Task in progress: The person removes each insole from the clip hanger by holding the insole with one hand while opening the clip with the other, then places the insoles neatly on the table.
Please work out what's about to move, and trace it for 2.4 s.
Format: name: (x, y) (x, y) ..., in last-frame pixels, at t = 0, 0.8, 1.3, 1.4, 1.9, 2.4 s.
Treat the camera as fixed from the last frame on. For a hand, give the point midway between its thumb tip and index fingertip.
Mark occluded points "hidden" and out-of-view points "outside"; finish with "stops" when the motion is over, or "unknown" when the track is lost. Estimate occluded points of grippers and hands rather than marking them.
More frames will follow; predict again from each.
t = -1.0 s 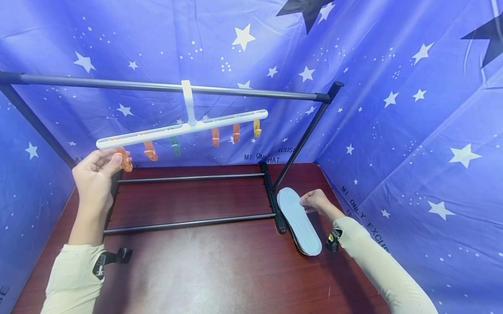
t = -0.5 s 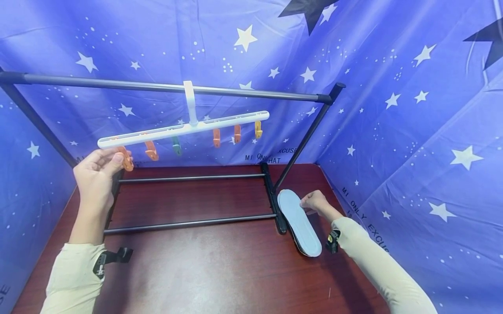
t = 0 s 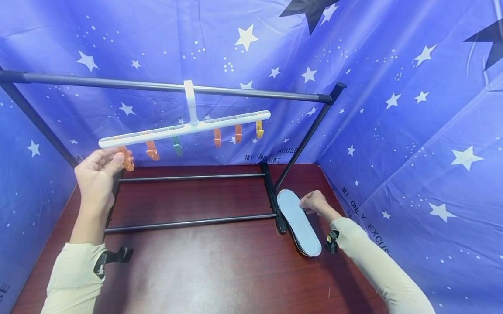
left hand: (129, 150) (128, 150) (126, 149) (126, 149) (123, 147) (103, 143)
right hand: (307, 206) (308, 207) (308, 207) (308, 207) (308, 206) (312, 183)

